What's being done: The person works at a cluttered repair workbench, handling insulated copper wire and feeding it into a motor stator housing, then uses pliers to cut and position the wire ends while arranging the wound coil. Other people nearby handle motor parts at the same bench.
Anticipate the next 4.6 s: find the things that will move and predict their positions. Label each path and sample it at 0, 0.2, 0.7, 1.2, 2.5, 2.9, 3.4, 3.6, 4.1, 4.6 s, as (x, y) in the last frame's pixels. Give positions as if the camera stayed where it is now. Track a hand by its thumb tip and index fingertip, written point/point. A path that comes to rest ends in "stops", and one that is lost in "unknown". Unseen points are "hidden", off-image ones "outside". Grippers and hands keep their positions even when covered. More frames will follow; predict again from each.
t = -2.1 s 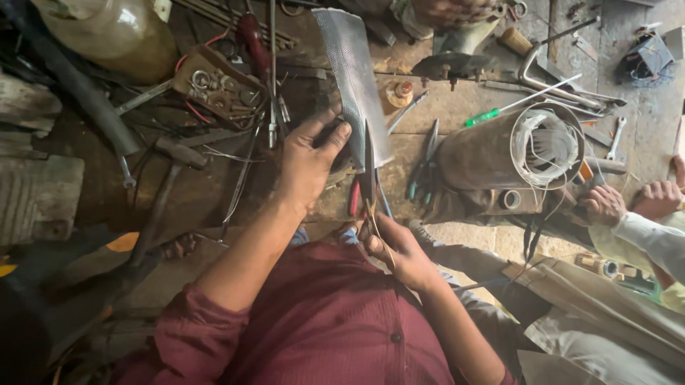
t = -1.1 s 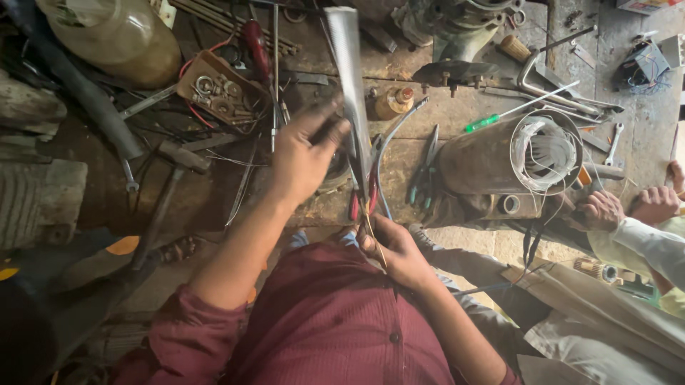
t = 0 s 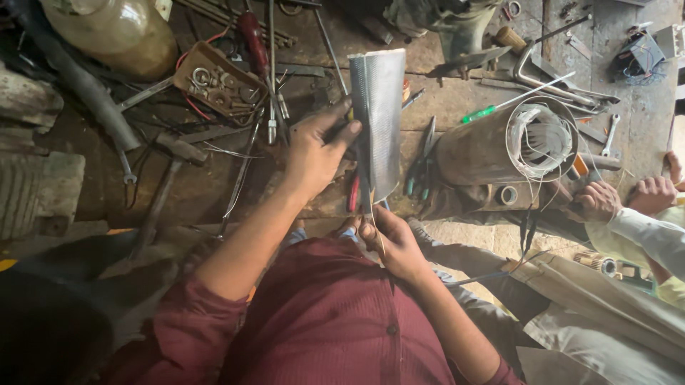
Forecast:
brass-handled scissors: (369, 196) (375, 194) (376, 200) (375, 180) (329, 136) (402, 165) (405, 145) stops
black rubber sheet with shiny backing: (379, 123) (377, 113) (337, 105) (348, 103) (306, 83) (347, 94) stops
narrow black tape strip: hidden hidden hidden hidden (268, 89) (271, 198) (450, 247) (492, 256) (518, 280) (514, 287)
left hand: (357, 126)/(350, 100) (366, 138)/(356, 124) (354, 129)/(352, 122) (357, 130)/(351, 128) (293, 81)/(292, 85) (299, 197)/(306, 180) (446, 278)/(463, 261) (491, 264)/(483, 248) (512, 273)/(512, 272) (516, 286)/(510, 279)
right hand: (362, 227)/(357, 223) (365, 226)/(360, 224) (398, 245)/(363, 231) (402, 222)/(359, 218) (330, 182)/(331, 184) (396, 176)/(384, 177) (458, 235)/(444, 224) (500, 264)/(494, 252) (523, 284)/(531, 271) (517, 289)/(520, 278)

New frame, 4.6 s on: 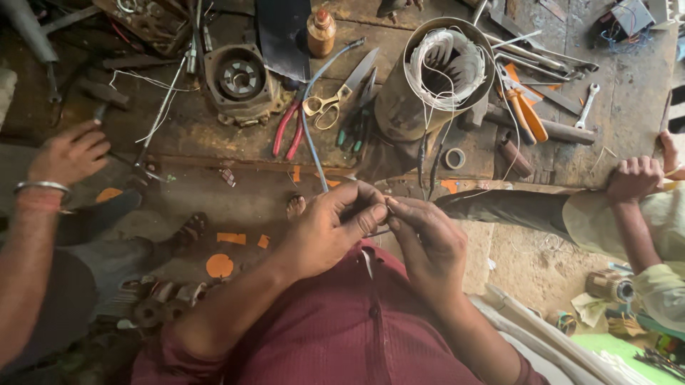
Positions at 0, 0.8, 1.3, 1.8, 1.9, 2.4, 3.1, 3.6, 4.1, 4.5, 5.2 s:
narrow black tape strip: (384, 214) (340, 216) (323, 193) (334, 225) (337, 221) (335, 203) (332, 206) (336, 210) (338, 204) (368, 210) (528, 228)
left hand: (380, 209)/(384, 208) (336, 214)/(344, 214) (324, 222)/(322, 208) (310, 222)/(316, 218) (313, 218)/(320, 214) (330, 236)/(334, 221) (326, 250)/(333, 233) (325, 249)/(334, 232) (331, 235)/(336, 224) (354, 240)/(357, 229) (429, 235)/(444, 204)
right hand: (391, 219)/(390, 203) (347, 227)/(348, 206) (338, 225)/(342, 210) (370, 228)/(369, 226) (370, 228)/(372, 219) (348, 234)/(353, 226) (352, 237)/(353, 231) (345, 248)/(350, 239) (348, 243)/(352, 231) (375, 244)/(377, 230) (542, 221)/(553, 213)

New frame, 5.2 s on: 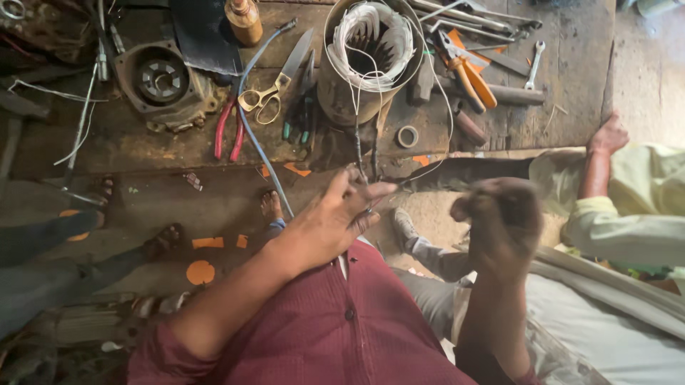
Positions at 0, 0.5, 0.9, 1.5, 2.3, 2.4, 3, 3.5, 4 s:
narrow black tape strip: (471, 203) (446, 183) (458, 167) (392, 221) (375, 215) (398, 218) (376, 208) (369, 183) (375, 214)
blue-grey electrical cable: (265, 163) (268, 173) (279, 165) (277, 168) (273, 173) (273, 172) (268, 177) (258, 177) (263, 180)
white insulated lead wire: (449, 118) (443, 108) (458, 109) (458, 112) (453, 128) (452, 128) (431, 135) (431, 137) (429, 147)
left hand: (377, 222)/(388, 189) (368, 205)/(366, 191) (354, 203)/(361, 189) (362, 206)/(362, 183) (363, 214)/(365, 199) (364, 215)/(366, 201) (367, 230)/(362, 198) (369, 223)/(370, 206) (364, 222)/(369, 212)
right hand: (483, 195)/(492, 185) (459, 169)/(456, 158) (480, 153)/(473, 144) (381, 202)/(376, 195) (399, 200)/(397, 192) (410, 200)/(412, 199) (392, 190)/(384, 177) (385, 187)/(388, 174) (373, 227)/(373, 234)

